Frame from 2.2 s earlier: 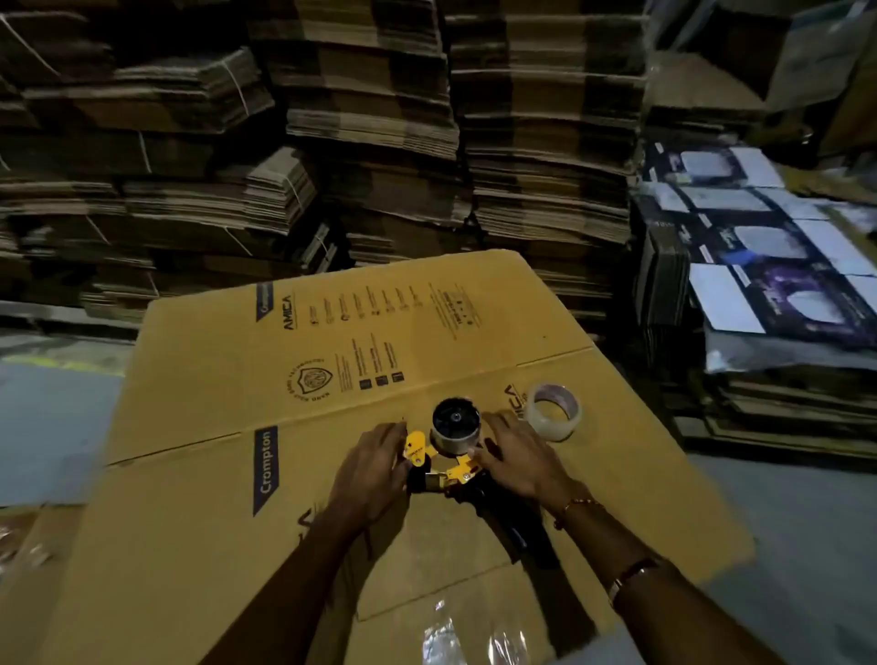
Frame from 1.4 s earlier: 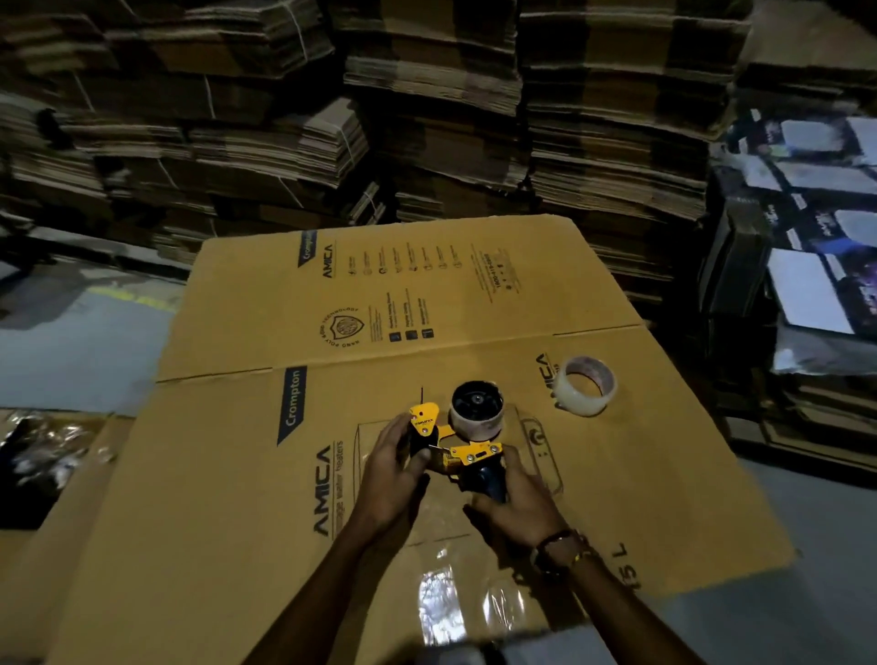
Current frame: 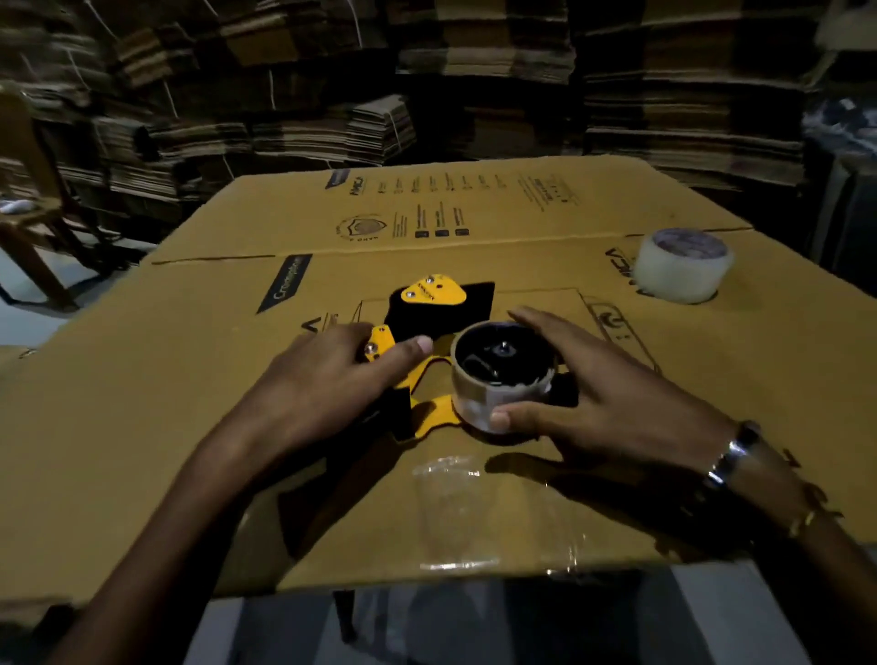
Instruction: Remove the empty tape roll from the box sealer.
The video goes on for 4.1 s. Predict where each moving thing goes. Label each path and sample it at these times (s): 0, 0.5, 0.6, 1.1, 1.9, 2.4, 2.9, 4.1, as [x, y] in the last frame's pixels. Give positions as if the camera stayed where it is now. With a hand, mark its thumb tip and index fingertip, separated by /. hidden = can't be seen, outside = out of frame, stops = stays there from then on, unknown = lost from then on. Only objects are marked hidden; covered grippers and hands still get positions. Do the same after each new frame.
yellow and black tape dispenser: [418, 370] [427, 390] [432, 399] [441, 401] [442, 405] [412, 413] [448, 401] [459, 387]
empty tape roll core: [502, 377] [530, 410] [535, 422] [534, 425] [530, 443] [527, 429] [530, 446] [586, 428]
left hand: [433, 335]/[402, 362] [454, 415]/[403, 324] [444, 433]/[408, 325] [454, 416]/[409, 335] [447, 396]/[410, 317] [519, 509]/[441, 393] [577, 557]/[510, 391] [425, 423]/[419, 338]
right hand: [505, 417]/[504, 300] [507, 479]/[526, 336] [507, 492]/[530, 345] [511, 501]/[541, 353] [516, 484]/[536, 366] [503, 497]/[536, 350] [515, 480]/[535, 372] [607, 432]/[576, 338]

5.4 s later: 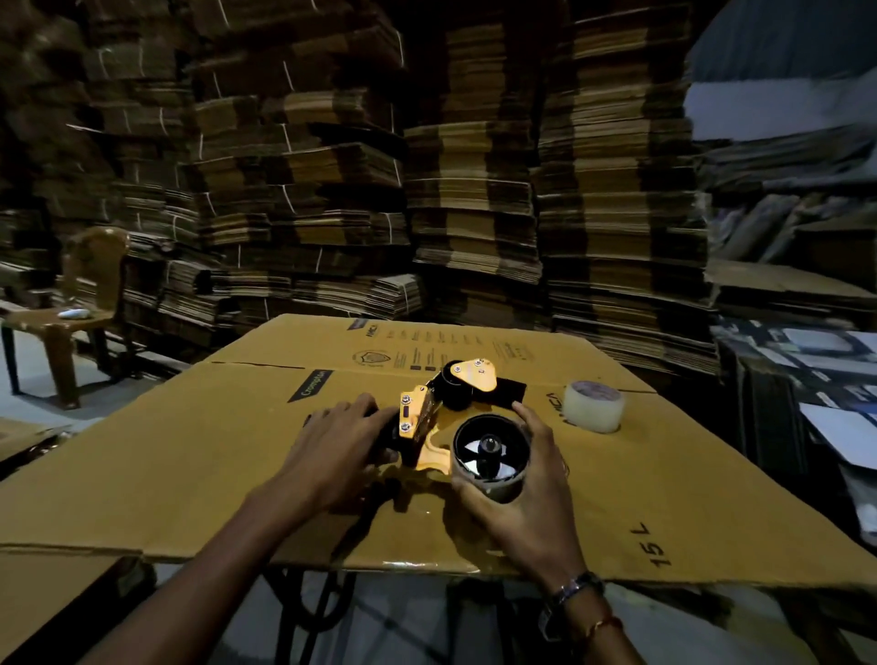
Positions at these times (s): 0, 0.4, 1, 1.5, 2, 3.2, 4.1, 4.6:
yellow and black tape dispenser: [432, 422] [416, 446] [406, 445] [413, 438] [428, 405] [420, 435] [418, 434] [412, 433]
empty tape roll core: [491, 454] [463, 482] [456, 485] [449, 479] [462, 446] [450, 479] [453, 474] [449, 470]
left hand: [398, 445]/[405, 389] [370, 457]/[387, 424] [473, 545]/[422, 425] [466, 535]/[438, 436] [474, 499]/[444, 420] [465, 535]/[438, 450] [472, 532]/[437, 450] [465, 526]/[433, 445]
right hand: [450, 487]/[511, 404] [438, 504]/[475, 424] [447, 512]/[480, 419] [429, 512]/[452, 448] [438, 484]/[468, 417] [425, 505]/[456, 449] [422, 503]/[457, 441] [414, 502]/[455, 436]

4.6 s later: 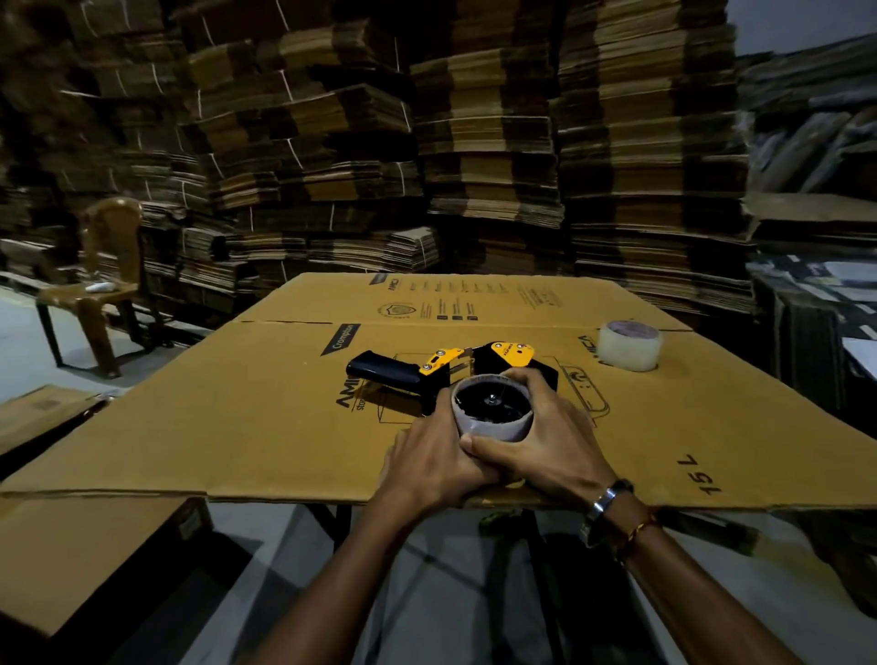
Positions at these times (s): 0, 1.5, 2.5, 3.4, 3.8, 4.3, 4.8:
yellow and black tape dispenser: [452, 374] [454, 376] [457, 378] [471, 374] [465, 373] stops
left hand: [512, 461]/[472, 386] [521, 468]/[477, 391] [520, 470]/[487, 381] [511, 479]/[500, 385] [509, 480]/[495, 386] [503, 469]/[494, 393] [511, 469]/[492, 398]
right hand: [460, 440]/[495, 376] [471, 439]/[495, 377] [468, 442]/[494, 376] [469, 444]/[491, 378] [464, 442]/[491, 378] [461, 442]/[506, 362] [464, 435]/[489, 367]

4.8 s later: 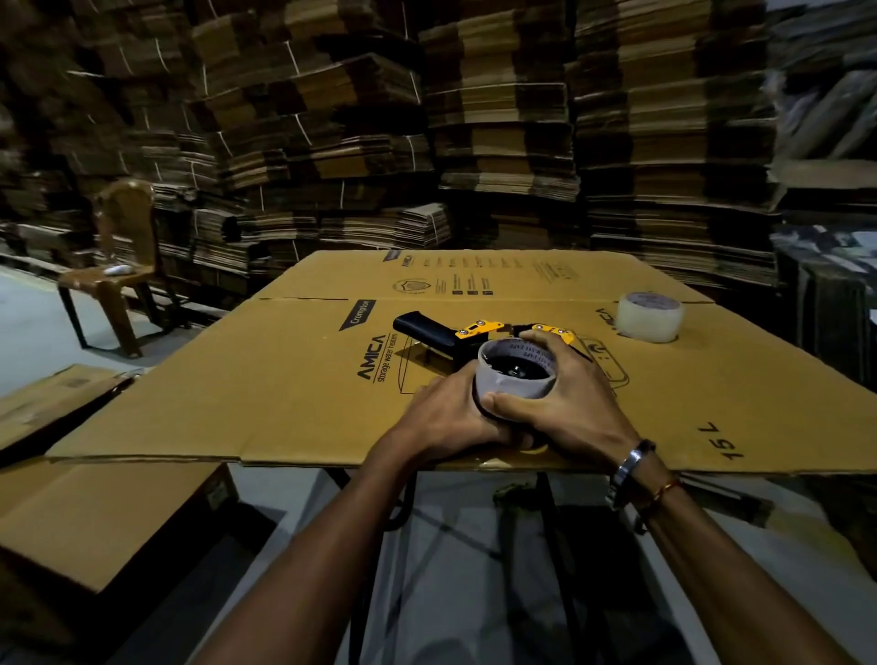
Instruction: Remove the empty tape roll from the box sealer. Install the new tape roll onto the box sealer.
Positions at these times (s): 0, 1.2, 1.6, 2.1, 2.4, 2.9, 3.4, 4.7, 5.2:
yellow and black tape dispenser: [485, 343] [486, 342] [483, 340] [482, 341] [485, 350] [458, 345] stops
empty tape roll core: [515, 376] [515, 370] [517, 368] [512, 366] [556, 339] [625, 379] [669, 388] [700, 368] [695, 361]
left hand: [534, 435]/[513, 368] [529, 434]/[511, 361] [533, 434]/[514, 364] [532, 435]/[513, 365] [533, 435]/[504, 369] [523, 412]/[468, 345] [623, 397]/[605, 373] [650, 363]/[668, 329] [659, 392]/[665, 365]
right hand: [487, 403]/[510, 337] [483, 403]/[519, 322] [489, 387]/[515, 317] [484, 401]/[506, 318] [533, 337]/[558, 317] [603, 388]/[634, 329] [629, 416]/[681, 331] [672, 407]/[719, 334] [679, 370]/[707, 333]

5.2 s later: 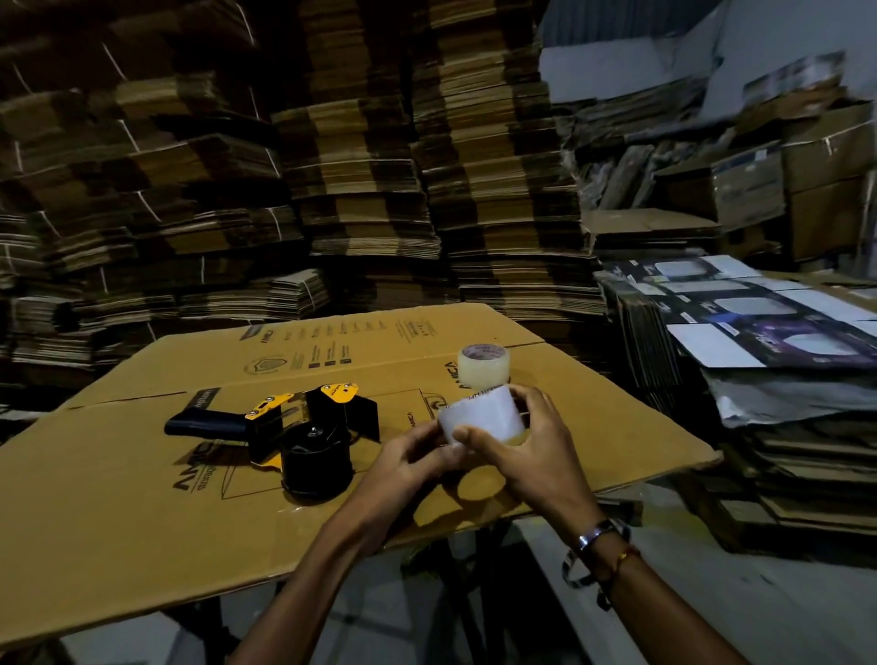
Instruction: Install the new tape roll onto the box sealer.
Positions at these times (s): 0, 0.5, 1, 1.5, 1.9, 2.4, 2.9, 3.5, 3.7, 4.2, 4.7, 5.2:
empty tape roll core: [482, 417] [508, 411] [563, 404] [563, 404] [563, 404] [565, 399] [555, 407] stops
full roll of clear tape: [482, 366] [482, 366] [482, 366] [485, 366] [485, 368] [471, 387] [351, 456] [399, 444] [409, 439] [417, 445] [405, 444] [408, 443]
left hand: [461, 450]/[464, 424] [505, 437]/[492, 391] [514, 403]/[500, 387] [501, 376]/[447, 345] [508, 375]/[456, 344] [504, 408]/[461, 361] [372, 486]/[349, 413] [422, 483]/[387, 402] [427, 471]/[400, 398] [432, 464]/[408, 410] [420, 472]/[406, 420] [418, 470]/[407, 424]
right hand: [462, 432]/[496, 387] [496, 434]/[533, 373] [550, 412]/[581, 377] [552, 403]/[588, 361] [553, 408]/[582, 364] [544, 401]/[552, 378] [368, 456]/[366, 417] [404, 451]/[402, 419] [414, 443]/[412, 417] [424, 445]/[422, 421] [417, 445]/[412, 421] [420, 441]/[413, 419]

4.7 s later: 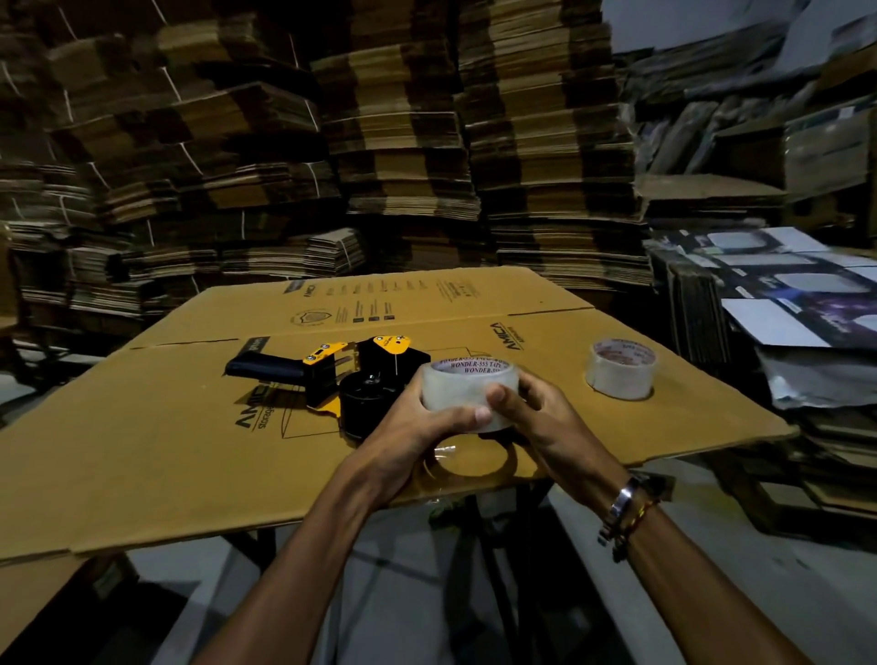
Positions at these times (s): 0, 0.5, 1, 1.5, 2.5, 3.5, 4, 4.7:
left hand: [489, 421]/[466, 372] [485, 420]/[467, 376] [478, 383]/[475, 383] [484, 396]/[469, 380] [455, 396]/[447, 356] [453, 377]/[463, 375] [429, 379]/[456, 379] [455, 383]/[460, 375]
right hand: [488, 393]/[473, 373] [488, 391]/[474, 371] [514, 356]/[482, 369] [511, 376]/[502, 363] [482, 389]/[503, 352] [507, 394]/[503, 362] [499, 405]/[500, 360] [514, 387]/[507, 371]

